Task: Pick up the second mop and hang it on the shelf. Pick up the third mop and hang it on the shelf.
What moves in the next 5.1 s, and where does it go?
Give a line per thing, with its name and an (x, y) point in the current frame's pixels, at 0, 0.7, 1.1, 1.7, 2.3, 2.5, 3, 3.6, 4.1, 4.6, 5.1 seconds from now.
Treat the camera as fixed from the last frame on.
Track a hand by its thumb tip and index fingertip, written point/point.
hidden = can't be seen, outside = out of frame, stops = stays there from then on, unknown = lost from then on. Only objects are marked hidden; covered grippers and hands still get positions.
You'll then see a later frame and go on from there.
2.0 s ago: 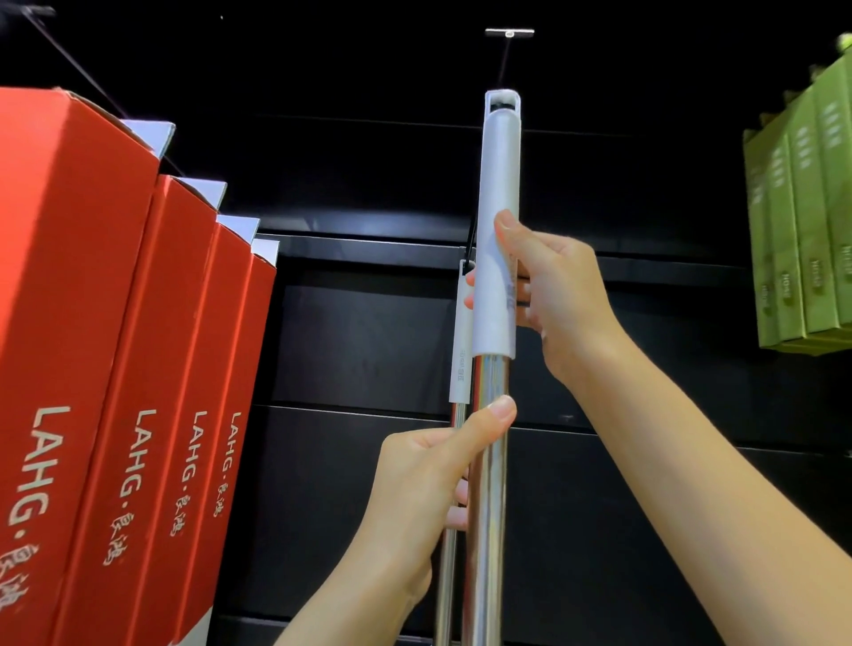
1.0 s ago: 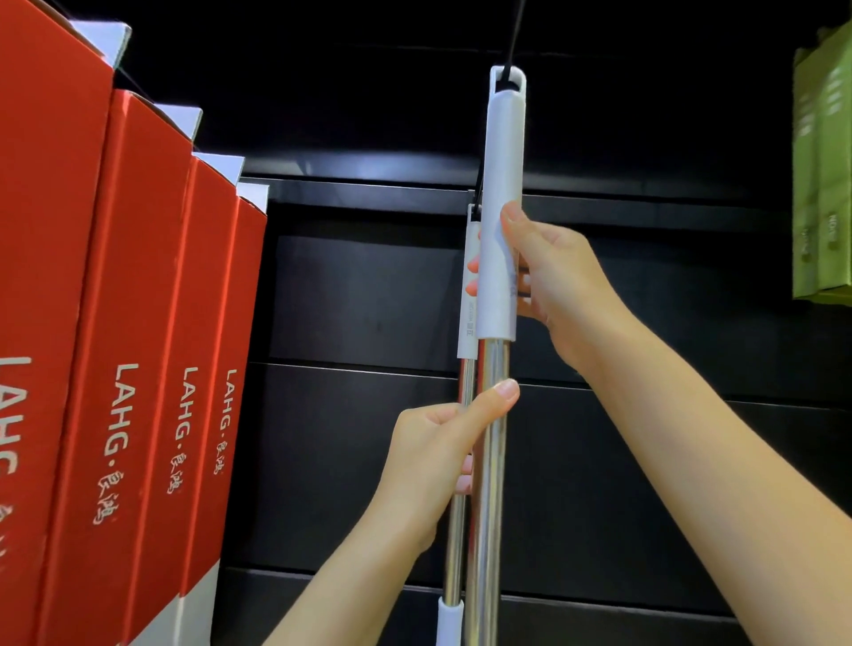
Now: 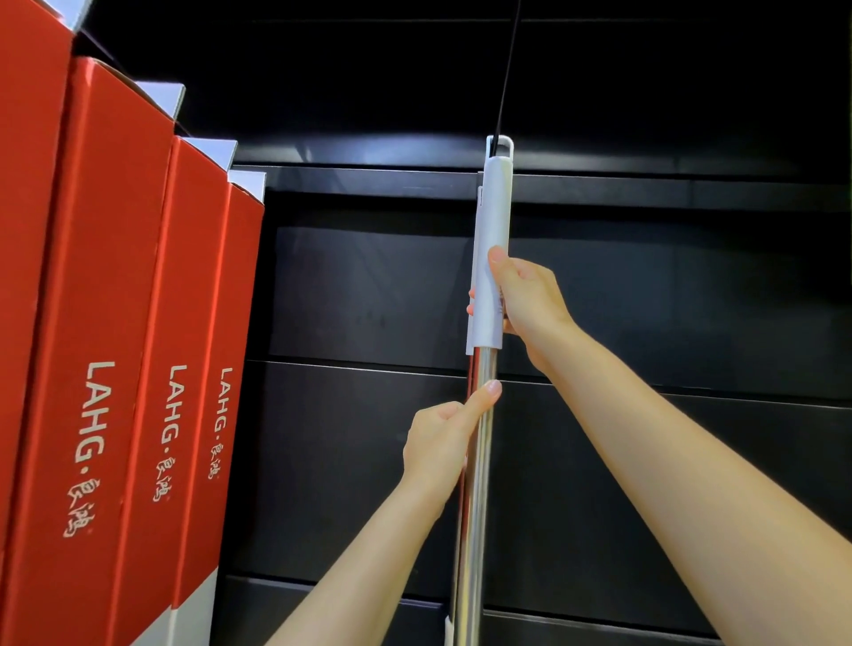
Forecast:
mop with white grip and steel pole: (475, 493) (473, 490) (470, 489) (466, 504) (468, 522) (469, 525) (467, 531) outside stops
left hand: (495, 381)/(482, 418) (488, 380)/(471, 423) (489, 381)/(468, 422) (474, 486)/(452, 462) (479, 526)/(459, 491) (478, 534)/(462, 503) outside/(447, 640) unknown
right hand: (493, 244)/(484, 264) (487, 269)/(485, 288) (486, 274)/(485, 289) (480, 402)/(479, 392) (475, 451)/(484, 432) (477, 455)/(483, 440) outside/(589, 620) unknown

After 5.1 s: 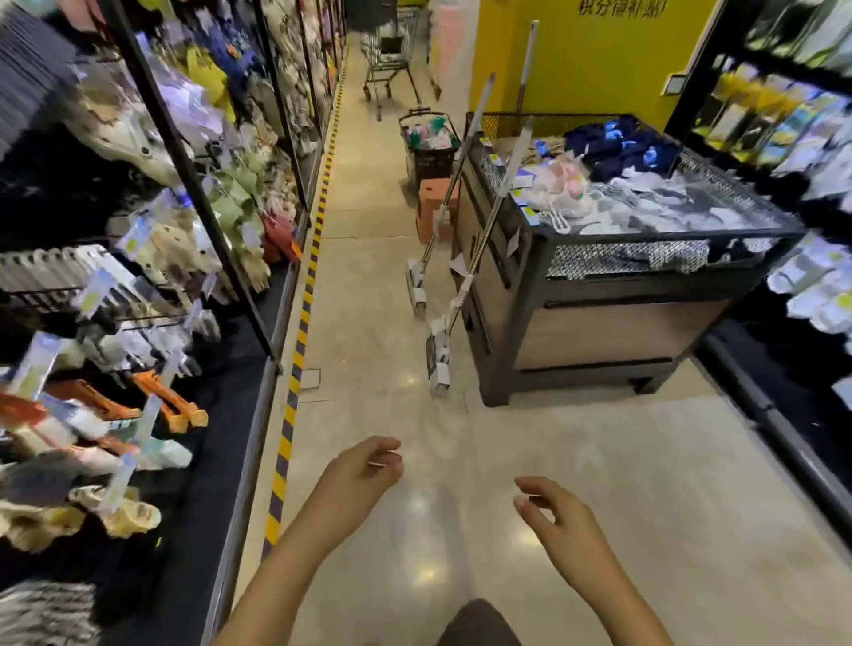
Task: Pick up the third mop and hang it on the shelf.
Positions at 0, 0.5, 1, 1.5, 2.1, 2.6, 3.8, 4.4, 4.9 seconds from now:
mop with white grip and steel pole: (485, 240) (485, 240) (485, 240) (485, 240) (470, 232) (448, 232) (430, 396) outside outside
left hand: (400, 462)/(406, 446) (395, 267)/(395, 260) (428, 204)/(429, 202) (440, 172)/(443, 172) (429, 178)/(430, 178) (429, 187)/(425, 188) (464, 329)/(467, 324) outside unknown
right hand: (515, 501)/(509, 482) (473, 276)/(470, 274) (502, 221)/(501, 222) (506, 154)/(530, 155) (482, 156)/(488, 149) (453, 150)/(459, 148) (482, 219)/(463, 222) outside unknown

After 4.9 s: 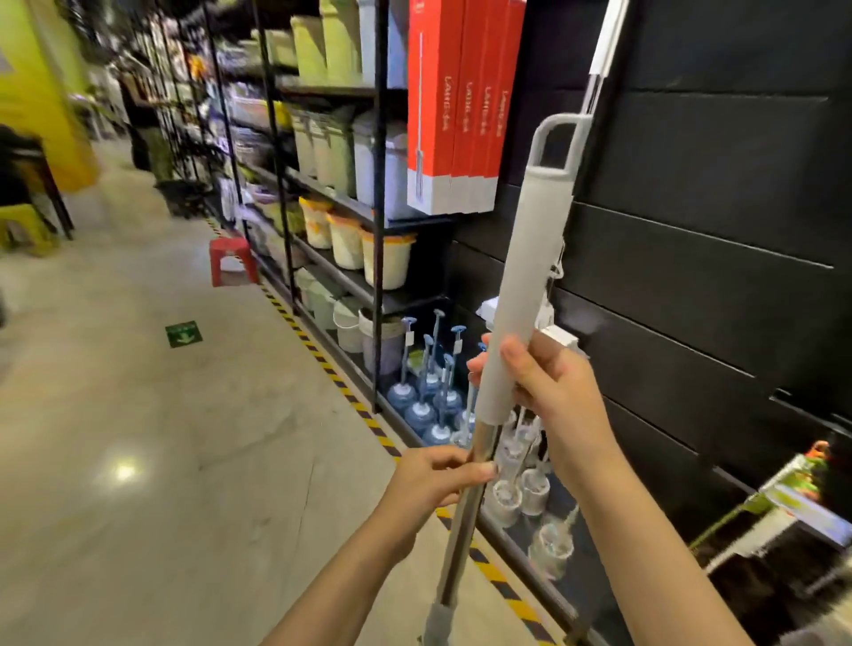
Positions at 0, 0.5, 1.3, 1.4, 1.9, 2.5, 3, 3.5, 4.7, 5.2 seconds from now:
mop with white grip and steel pole: (463, 530) (387, 382) (421, 281) (428, 272) (461, 240) (504, 186) (523, 147) (521, 114) (524, 100) (536, 109)
left hand: (493, 470)/(492, 477) (393, 327)/(388, 330) (436, 227)/(435, 238) (442, 223)/(443, 233) (475, 196)/(468, 203) (502, 142)/(510, 168) (518, 108)/(531, 135) (519, 84)/(514, 104) (523, 62)/(538, 86) (532, 73)/(548, 97)
right hand: (501, 339)/(487, 333) (378, 229)/(378, 232) (437, 160)/(441, 158) (443, 156)/(446, 154) (473, 129)/(483, 134) (516, 83)/(519, 86) (532, 44)/(533, 50) (531, 12)/(532, 21) outside/(533, 1) (552, 1)/(548, 11)

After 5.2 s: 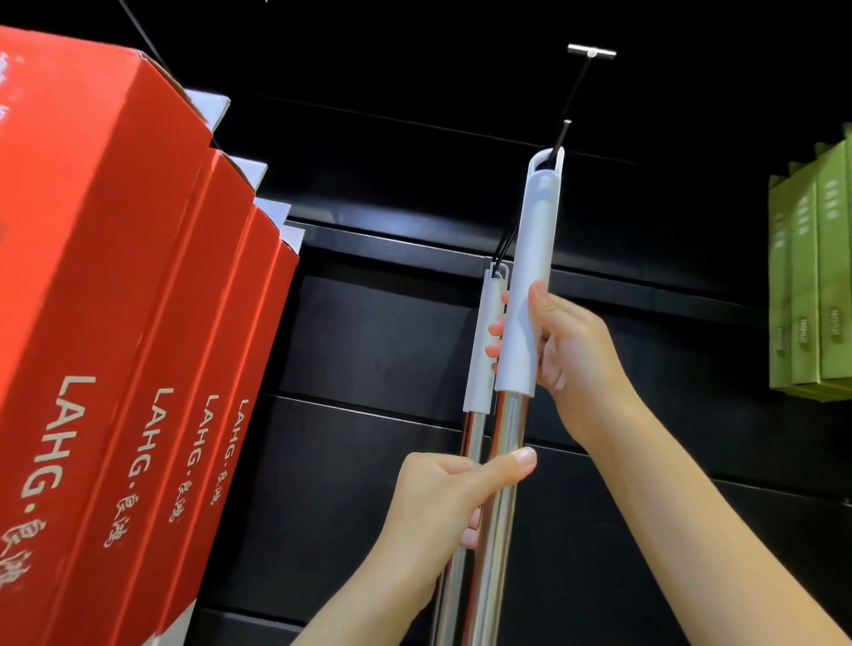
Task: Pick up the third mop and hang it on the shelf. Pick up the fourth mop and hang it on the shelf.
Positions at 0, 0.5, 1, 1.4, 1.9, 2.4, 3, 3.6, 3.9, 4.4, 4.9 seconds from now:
mop with white grip and steel pole: (495, 539) (487, 591) (486, 584) (469, 569) (463, 568) (458, 595) (453, 614) (449, 629) (449, 629) (449, 629) hidden
left hand: (529, 454)/(491, 489) (521, 468)/(491, 505) (523, 459)/(488, 500) (500, 451)/(483, 485) (490, 449)/(485, 481) (487, 607)/(438, 526) outside/(448, 567) outside outside unknown
right hand: (530, 280)/(502, 297) (522, 300)/(502, 313) (511, 322)/(501, 325) (493, 337)/(489, 337) (489, 345)/(491, 340) (466, 482)/(485, 465) (455, 542)/(462, 524) outside outside unknown

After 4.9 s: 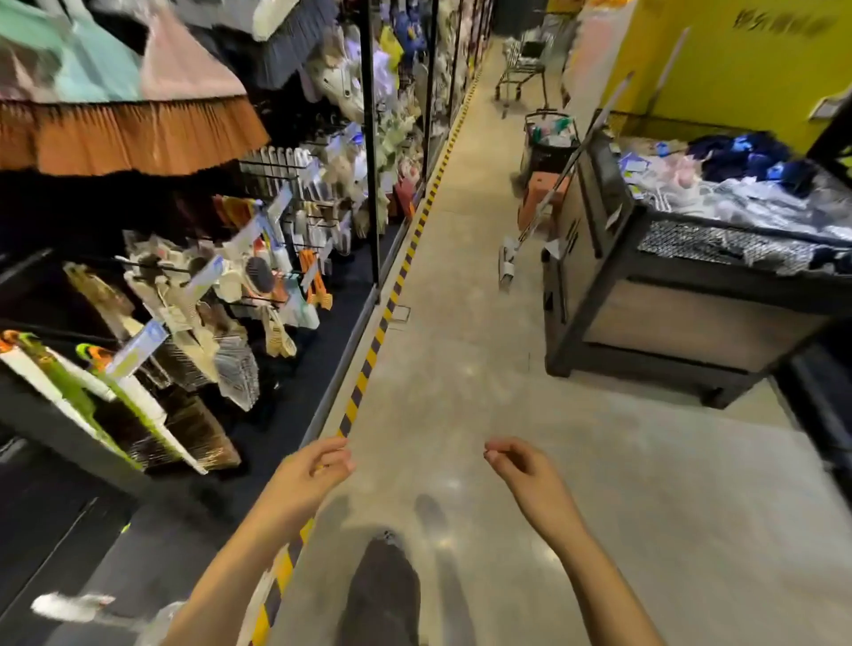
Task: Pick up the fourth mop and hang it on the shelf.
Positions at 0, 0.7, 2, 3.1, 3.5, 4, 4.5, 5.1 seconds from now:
mop with gray-capped grip and steel pole: (552, 190) (552, 190) (552, 190) (535, 183) (510, 176) (476, 174) (444, 227) (423, 363)
left hand: (353, 463)/(351, 441) (469, 219)/(466, 216) (547, 97)/(546, 97) (531, 106)/(524, 109) (519, 110)/(510, 113) (501, 123)/(489, 129) (482, 165)/(465, 177) (471, 232)/(481, 220)
right hand: (487, 457)/(480, 452) (533, 258)/(531, 257) (571, 119)/(572, 118) (558, 82)/(563, 84) (533, 71)/(536, 72) (517, 41)/(513, 39) (506, 58)/(498, 60) (524, 69)/(507, 85)

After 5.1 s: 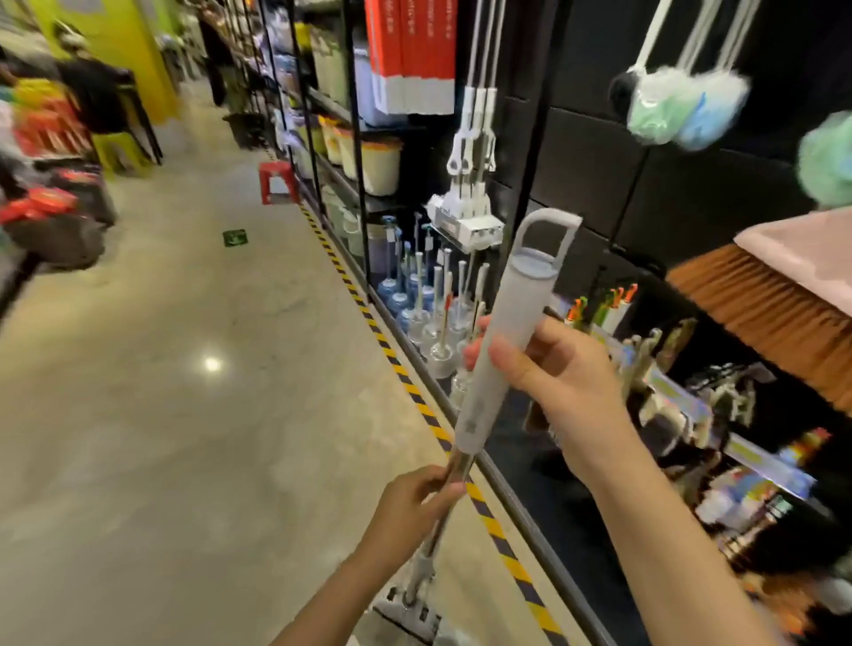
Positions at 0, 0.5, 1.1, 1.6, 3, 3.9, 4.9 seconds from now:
mop with gray-capped grip and steel pole: (443, 509) (351, 279) (315, 189) (337, 143) (374, 79) (417, 19) (436, 12)
left hand: (461, 483)/(460, 495) (372, 297)/(369, 314) (335, 204)/(340, 210) (354, 147)/(355, 166) (378, 51)/(376, 69) outside/(418, 9) outside
right hand: (480, 341)/(478, 324) (360, 130)/(358, 135) (316, 134)/(314, 127) (346, 96)/(344, 96) (383, 1)/(382, 6) outside outside

